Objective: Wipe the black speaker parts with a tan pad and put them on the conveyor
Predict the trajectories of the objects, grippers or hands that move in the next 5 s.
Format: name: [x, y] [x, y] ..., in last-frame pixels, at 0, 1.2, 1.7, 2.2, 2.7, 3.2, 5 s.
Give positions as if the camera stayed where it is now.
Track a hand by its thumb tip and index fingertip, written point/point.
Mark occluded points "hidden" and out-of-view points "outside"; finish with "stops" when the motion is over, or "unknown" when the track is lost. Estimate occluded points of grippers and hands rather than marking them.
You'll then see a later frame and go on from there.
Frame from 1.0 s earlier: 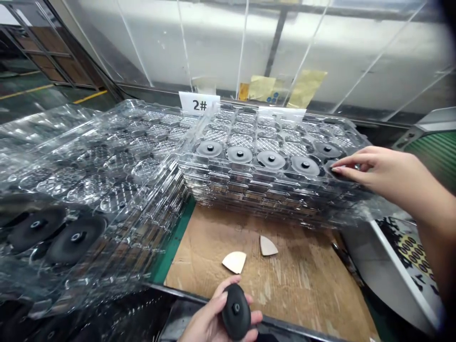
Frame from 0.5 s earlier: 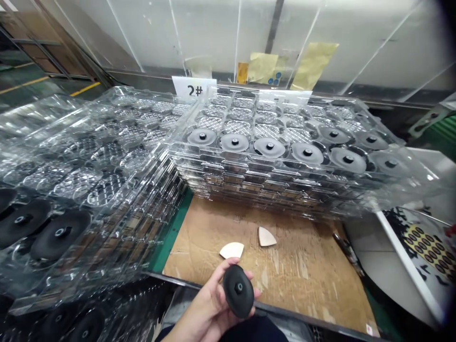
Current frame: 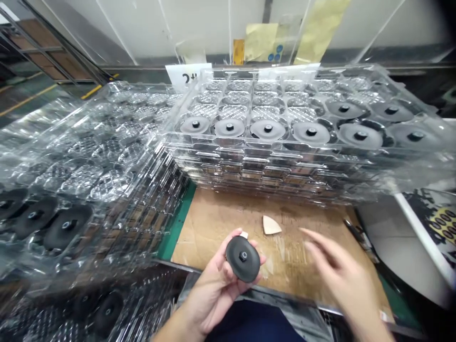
black oval speaker part: [243, 258] [219, 265] [226, 282] [227, 293] [225, 262] [220, 268] [227, 279]
tan wedge-shaped pad: [244, 235] [223, 292] [232, 257] [225, 255] [268, 244] [214, 285] [205, 265]
left hand: [232, 266]/[238, 233] [224, 282]/[228, 240] [232, 288]/[236, 253] [223, 302]/[241, 261] [216, 272]/[228, 243] [220, 285]/[228, 246] [223, 276]/[235, 248]
right hand: [289, 247]/[285, 232] [227, 292]/[211, 270] [244, 297]/[226, 273] [245, 266]/[227, 259] [258, 255]/[251, 236] [232, 288]/[211, 273] [236, 270]/[215, 264]

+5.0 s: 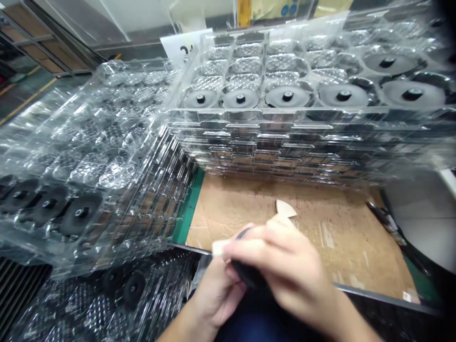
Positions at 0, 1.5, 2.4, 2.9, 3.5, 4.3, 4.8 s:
black oval speaker part: [247, 262] [238, 260] [254, 263] [258, 249] [247, 248] [247, 251] [247, 252]
tan wedge-shaped pad: [222, 249] [258, 214] [248, 228] [285, 289] [262, 280] [237, 266] [239, 262]
left hand: [244, 260]/[252, 231] [228, 275]/[243, 229] [240, 276]/[251, 230] [252, 280]/[247, 219] [249, 270]/[249, 223] unknown
right hand: [259, 255]/[235, 248] [274, 230]/[255, 218] [275, 253]/[251, 232] [294, 267]/[285, 248] [264, 278]/[243, 256] [256, 275]/[231, 258] [261, 239]/[253, 234]

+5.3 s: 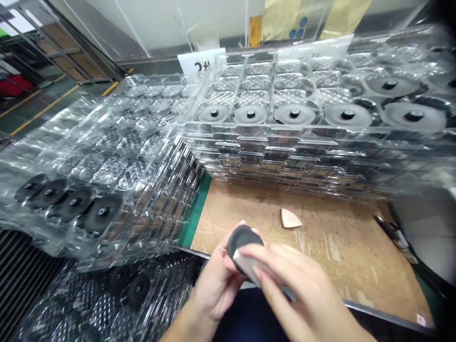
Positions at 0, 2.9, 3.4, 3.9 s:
black oval speaker part: [245, 249] [259, 260] [257, 259] [241, 251]
tan wedge-shaped pad: [245, 264] [270, 242] stops
left hand: [249, 259]/[246, 225] [270, 283]/[231, 220] [268, 280]/[233, 217] [251, 267]/[225, 210]

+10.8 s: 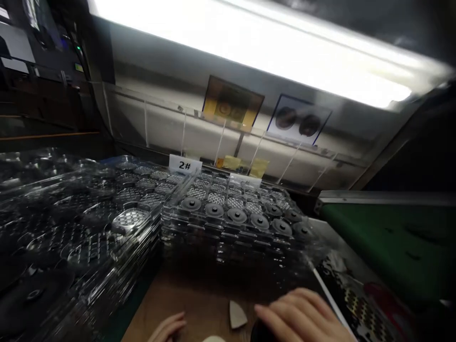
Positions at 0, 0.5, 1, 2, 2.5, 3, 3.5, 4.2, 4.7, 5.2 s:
black oval speaker part: hidden hidden outside [195, 326] [199, 336] outside [203, 332] [205, 337] outside outside
tan wedge-shaped pad: [213, 339] [213, 339] outside [197, 334] [214, 294] [222, 291] [230, 303] [223, 335] [224, 341] [209, 301]

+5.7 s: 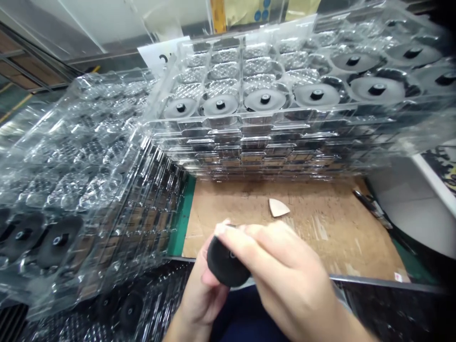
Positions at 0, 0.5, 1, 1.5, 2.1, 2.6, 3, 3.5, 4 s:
black oval speaker part: [229, 258] [224, 249] [224, 249] [241, 265] [238, 264] [233, 267] [234, 255] [229, 247] [226, 241]
tan wedge-shaped pad: [222, 230] [257, 247] [229, 275] [244, 241] [276, 231] [211, 239] [235, 231] [276, 228] [205, 256]
left hand: [211, 266]/[225, 223] [206, 266]/[223, 222] [225, 262]/[226, 226] [235, 269]/[242, 230] [230, 271]/[244, 234] [219, 269]/[236, 229] [220, 266]/[231, 225] [224, 258]/[228, 221] [216, 260]/[224, 226]
right hand: [249, 251]/[228, 234] [265, 248]/[256, 238] [236, 271]/[215, 259] [271, 276]/[248, 257] [279, 238]/[270, 224] [252, 263]/[228, 245] [257, 242]/[237, 229] [271, 239]/[263, 217] [234, 269]/[211, 249]

